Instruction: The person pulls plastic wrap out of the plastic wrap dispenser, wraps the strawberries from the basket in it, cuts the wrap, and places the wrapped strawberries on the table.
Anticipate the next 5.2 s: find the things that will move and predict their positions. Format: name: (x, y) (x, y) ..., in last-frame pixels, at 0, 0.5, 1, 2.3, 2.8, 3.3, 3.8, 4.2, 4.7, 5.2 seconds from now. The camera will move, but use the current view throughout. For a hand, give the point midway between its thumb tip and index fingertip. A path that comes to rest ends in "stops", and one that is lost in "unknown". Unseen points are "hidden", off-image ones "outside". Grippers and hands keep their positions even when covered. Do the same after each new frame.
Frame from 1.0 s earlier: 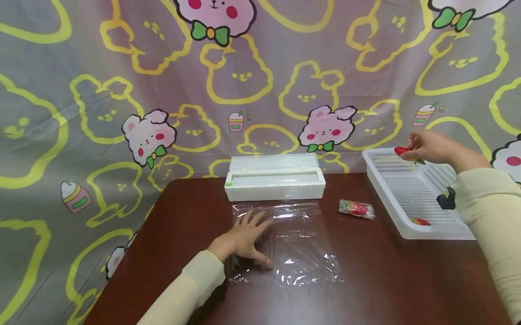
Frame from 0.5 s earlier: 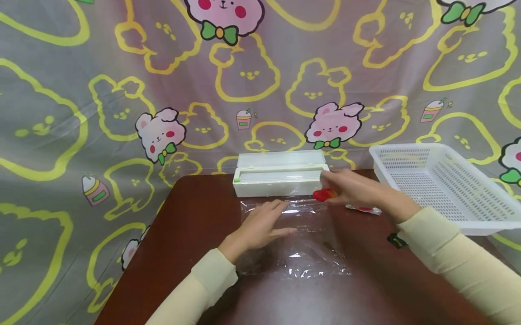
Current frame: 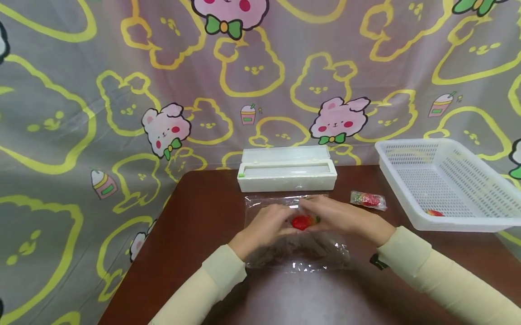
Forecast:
red strawberry: (303, 222) (297, 230) (296, 235) stops
clear plastic wrap sheet: (297, 235) (297, 235) (297, 235) (293, 230) (293, 227) (294, 221) stops
left hand: (302, 226) (291, 236) (291, 239) (250, 263) (250, 257) (249, 244) (248, 235) (250, 233) (251, 233) (249, 228)
right hand: (302, 227) (300, 234) (299, 240) (346, 260) (345, 255) (349, 243) (345, 232) (342, 232) (342, 233) (341, 227)

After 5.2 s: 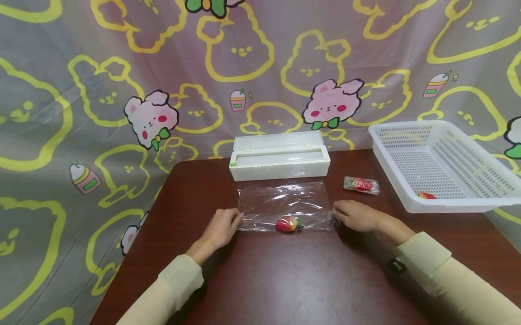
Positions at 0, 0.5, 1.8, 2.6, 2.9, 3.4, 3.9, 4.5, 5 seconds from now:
left hand: (242, 219) (240, 223) (248, 221) (261, 227) (267, 227) (256, 229) (266, 222) (259, 226) (257, 230)
right hand: (334, 215) (333, 219) (332, 218) (333, 211) (312, 222) (329, 225) (309, 222) (319, 220) (323, 227)

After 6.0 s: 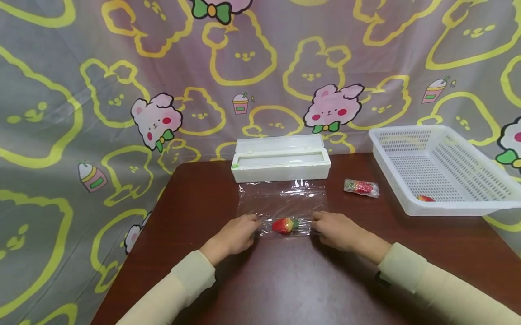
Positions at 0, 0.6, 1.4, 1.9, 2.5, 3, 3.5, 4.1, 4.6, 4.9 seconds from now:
red strawberry: (284, 226) (284, 226) (284, 222) (286, 219) (286, 213) stops
left hand: (254, 235) (248, 231) (246, 226) (246, 220) (248, 213) (246, 211) (243, 208) (260, 213) (247, 214) (262, 218)
right hand: (319, 234) (315, 229) (322, 228) (325, 224) (327, 215) (328, 212) (328, 207) (309, 216) (322, 214) (310, 219)

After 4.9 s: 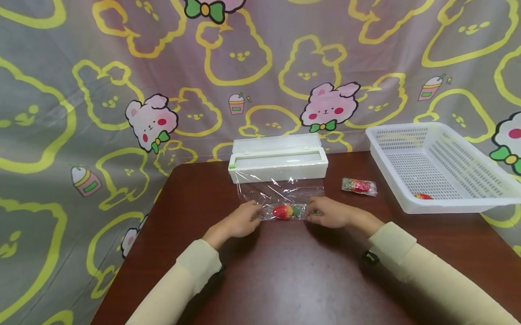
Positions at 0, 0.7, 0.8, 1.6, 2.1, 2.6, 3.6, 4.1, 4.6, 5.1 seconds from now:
left hand: (260, 219) (245, 221) (251, 218) (252, 217) (241, 220) (252, 221) (251, 221) (246, 217) (242, 213) (243, 206)
right hand: (308, 219) (326, 215) (319, 213) (317, 211) (327, 211) (322, 214) (323, 216) (322, 209) (322, 208) (322, 200)

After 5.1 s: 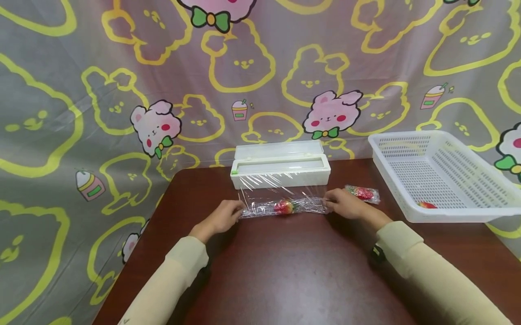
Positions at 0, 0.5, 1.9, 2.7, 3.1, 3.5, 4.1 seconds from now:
left hand: (244, 211) (245, 207) (247, 207) (243, 201) (244, 202) (242, 202) (271, 201)
right hand: (325, 206) (323, 202) (324, 203) (322, 199) (324, 200) (325, 199) (299, 202)

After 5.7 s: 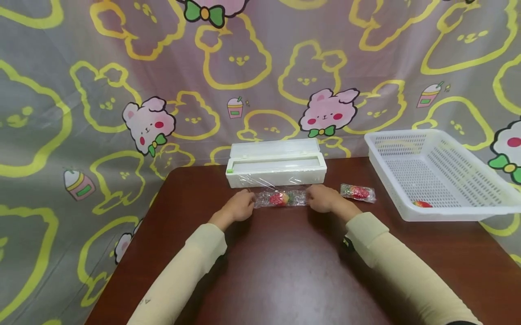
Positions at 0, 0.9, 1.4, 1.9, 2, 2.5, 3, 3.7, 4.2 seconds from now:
green slide cutter: (230, 171) (230, 171) (230, 171) (224, 171) (225, 171) (230, 172) (276, 168) (320, 166) (323, 167)
left hand: (255, 203) (247, 201) (244, 190) (241, 188) (240, 188) (244, 189) (246, 191) (244, 191) (250, 205)
right hand: (307, 201) (313, 198) (276, 179) (228, 178) (227, 179) (232, 179) (281, 177) (325, 173) (312, 196)

